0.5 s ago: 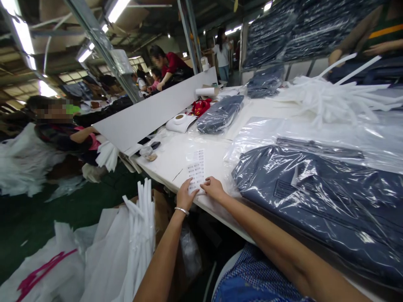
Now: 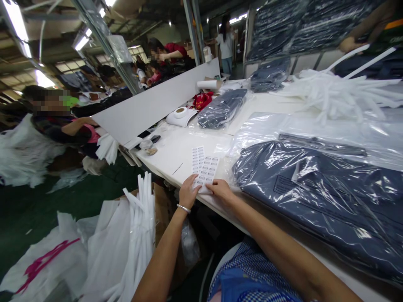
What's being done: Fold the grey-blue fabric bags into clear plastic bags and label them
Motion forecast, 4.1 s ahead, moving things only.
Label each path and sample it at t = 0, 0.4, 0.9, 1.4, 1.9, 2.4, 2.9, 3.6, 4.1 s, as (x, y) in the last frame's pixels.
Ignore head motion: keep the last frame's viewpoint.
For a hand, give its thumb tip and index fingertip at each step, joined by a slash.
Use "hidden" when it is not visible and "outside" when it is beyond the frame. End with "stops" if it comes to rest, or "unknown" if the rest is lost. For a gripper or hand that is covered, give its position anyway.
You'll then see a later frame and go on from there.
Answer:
small barcode sticker: hidden hidden (200, 182) (182, 176) (246, 181) (335, 207) (356, 181) (336, 182) (332, 184)
left hand: (200, 185)/(198, 175) (203, 186)/(201, 175) (202, 184)/(198, 172) (184, 175)/(179, 172) (243, 189)/(242, 173) (323, 206)/(321, 180) (354, 178)/(349, 159) (330, 179)/(340, 161) (326, 181)/(339, 163)
right hand: (207, 186)/(206, 187) (208, 185)/(206, 184) (210, 186)/(206, 183) (210, 184)/(208, 179) (253, 192)/(252, 185) (344, 212)/(337, 211) (373, 182)/(365, 184) (349, 183)/(345, 185) (344, 185)/(341, 186)

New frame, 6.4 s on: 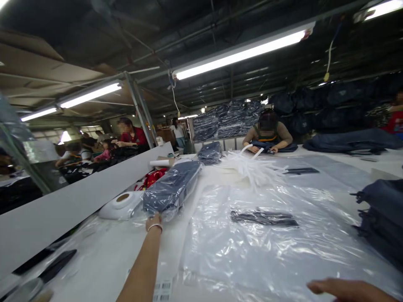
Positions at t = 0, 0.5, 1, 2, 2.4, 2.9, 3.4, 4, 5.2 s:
grey-blue fabric bag with black tags: (385, 193) (385, 193) outside outside outside (375, 224) outside outside outside
left hand: (165, 206)/(160, 204) (250, 257)/(250, 244) outside outside outside unknown

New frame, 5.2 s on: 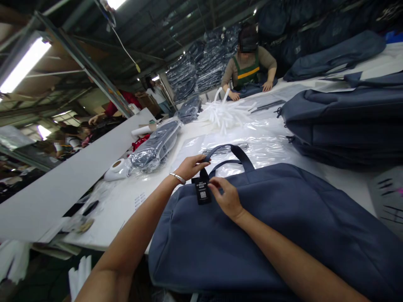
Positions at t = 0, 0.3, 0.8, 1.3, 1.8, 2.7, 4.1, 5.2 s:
grey-blue fabric bag with black tags: (252, 226) (252, 225) (254, 227) (257, 227) (261, 229) (260, 226) (251, 226) (257, 214)
left hand: (209, 165)/(211, 164) (209, 165)/(212, 156) (197, 182)/(203, 174) (197, 180)/(196, 169) (210, 196)/(191, 178) (204, 199)/(199, 188) (233, 240)/(235, 218) (253, 260)/(245, 223)
right hand: (210, 185)/(208, 181) (214, 179)/(212, 166) (219, 173)/(216, 170) (220, 172)/(218, 169) (215, 181)/(213, 180) (215, 207)/(212, 201) (241, 284)/(235, 287) (261, 281)/(255, 256)

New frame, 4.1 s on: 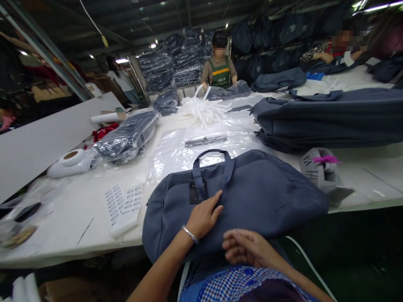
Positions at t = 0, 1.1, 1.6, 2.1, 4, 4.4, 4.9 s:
grey-blue fabric bag with black tags: (230, 201) (238, 189) outside (230, 192) (228, 206) stops
left hand: (222, 206)/(222, 191) (243, 205)/(234, 186) (297, 170)/(252, 118) (215, 210)/(230, 205) (204, 185)/(205, 177) (207, 164)/(205, 162) (208, 157)/(207, 162)
right hand: (232, 231)/(225, 238) (248, 219)/(242, 207) (295, 158)/(303, 141) (217, 224)/(196, 209) (183, 175)/(184, 186) (180, 222)/(188, 219) (185, 194)/(188, 199)

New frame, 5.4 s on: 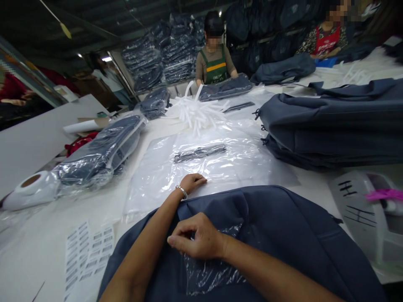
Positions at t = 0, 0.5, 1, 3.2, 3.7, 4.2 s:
grey-blue fabric bag with black tags: (233, 247) (233, 247) (233, 247) (224, 250) (219, 250) (214, 258)
clear plastic bag: (201, 163) (200, 163) (204, 165) (200, 191) (201, 194) (197, 209)
left hand: (206, 180)/(205, 184) (205, 174)/(204, 175) (183, 175)/(190, 170) unknown
right hand: (167, 243)/(172, 250) (216, 174)/(215, 161) (232, 169)/(227, 165) (310, 198)/(305, 200) (349, 225)/(331, 207) (345, 234)/(330, 217)

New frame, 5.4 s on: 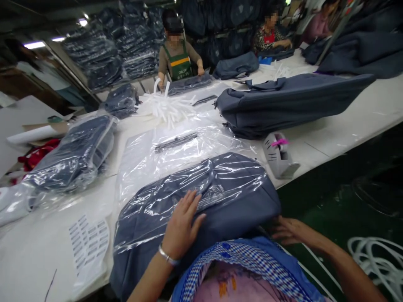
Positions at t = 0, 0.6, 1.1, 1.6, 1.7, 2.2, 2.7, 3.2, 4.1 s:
grey-blue fabric bag with black tags: (195, 214) (193, 219) (201, 216) (187, 196) (181, 192) (170, 162) (174, 162) (175, 161) (171, 159)
clear plastic bag: (186, 176) (188, 179) (190, 181) (186, 163) (178, 154) (220, 145) (217, 150) (215, 156) (215, 153)
left hand: (200, 215)/(201, 196) (222, 223)/(217, 204) (218, 239)/(226, 212) (184, 201)/(189, 174) (178, 189)/(179, 166) (165, 166)/(158, 155) (168, 168)/(163, 155) (167, 169)/(166, 157) (165, 167)/(162, 155)
right hand: (277, 214)/(269, 223) (254, 230)/(240, 222) (239, 239)/(222, 226) (223, 214)/(215, 205) (226, 196)/(221, 192) (221, 156)/(217, 152) unknown

